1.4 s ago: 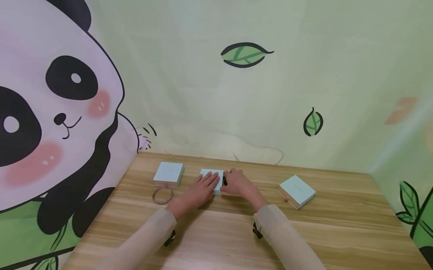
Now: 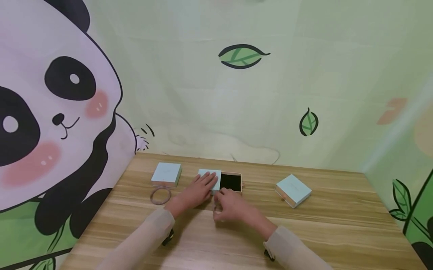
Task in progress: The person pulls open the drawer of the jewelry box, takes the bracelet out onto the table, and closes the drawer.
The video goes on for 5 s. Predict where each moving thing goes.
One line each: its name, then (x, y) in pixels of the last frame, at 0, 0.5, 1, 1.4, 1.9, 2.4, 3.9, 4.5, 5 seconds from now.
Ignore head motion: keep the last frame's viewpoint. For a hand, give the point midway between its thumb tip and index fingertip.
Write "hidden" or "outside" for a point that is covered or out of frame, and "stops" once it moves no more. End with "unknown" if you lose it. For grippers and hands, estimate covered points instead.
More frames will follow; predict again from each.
light blue drawer jewelry box: (219, 181) (219, 181) (219, 181) (219, 181) (219, 181) (218, 176) (218, 175) (211, 174) (210, 174)
right hand: (213, 202) (211, 200) (208, 198) (207, 196) (224, 181) (238, 179) (236, 180) (220, 179) (216, 180)

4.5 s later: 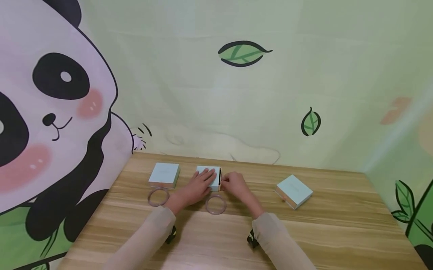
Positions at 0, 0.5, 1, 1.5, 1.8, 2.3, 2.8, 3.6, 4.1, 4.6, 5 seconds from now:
pale purple bangle bracelet: (216, 205) (216, 205) (216, 205) (216, 205) (216, 205) (216, 205) (216, 205) (216, 205) (213, 199) (204, 194) (203, 195)
right hand: (219, 180) (216, 181) (217, 181) (218, 180) (219, 180) (225, 181) (226, 183) (232, 184) (234, 185) (237, 185) (238, 186)

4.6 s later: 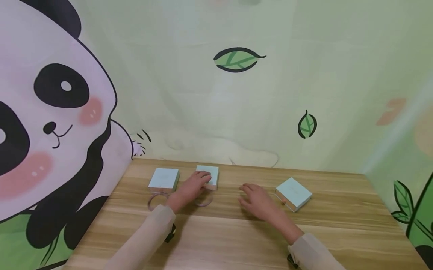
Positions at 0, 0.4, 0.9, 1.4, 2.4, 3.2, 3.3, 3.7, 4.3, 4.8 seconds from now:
left hand: (206, 180) (206, 180) (219, 182) (235, 191) (262, 197) (285, 201) unknown
right hand: (235, 188) (237, 189) (247, 185) (264, 184) (285, 186) (296, 189) (297, 189) (297, 189) (293, 188) (291, 190)

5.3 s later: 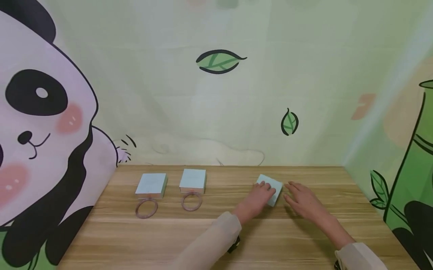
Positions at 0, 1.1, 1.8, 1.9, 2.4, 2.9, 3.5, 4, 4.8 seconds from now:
light blue drawer jewelry box: (269, 189) (269, 188) (268, 189) (268, 189) (263, 188) (263, 188) (263, 187) (260, 185) (249, 183)
left hand: (262, 192) (268, 190) (263, 192) (262, 193) (256, 191) (263, 190) (266, 188) (264, 188) (247, 186)

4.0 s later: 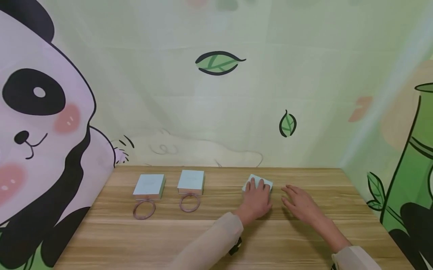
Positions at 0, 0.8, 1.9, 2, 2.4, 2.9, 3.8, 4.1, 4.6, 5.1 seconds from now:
light blue drawer jewelry box: (258, 186) (247, 184) (248, 184) (248, 184) (248, 184) (249, 184) (259, 185) (259, 185) (255, 183) (255, 183)
left hand: (262, 189) (246, 187) stops
right hand: (275, 188) (272, 189) (254, 179) (253, 180) (253, 180) (256, 182) (274, 183) (274, 182) (261, 178) (254, 180)

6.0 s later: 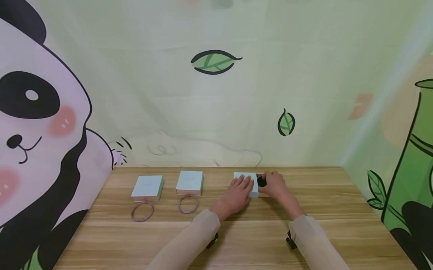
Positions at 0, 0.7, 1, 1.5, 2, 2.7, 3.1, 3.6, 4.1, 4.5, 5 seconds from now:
pale purple bangle bracelet: (264, 181) (266, 182) (265, 187) (259, 208) (253, 213) stops
right hand: (256, 180) (255, 178) (253, 184) (250, 204) (245, 210) (243, 210) (253, 193) (272, 182) (272, 183) (271, 182) (267, 183)

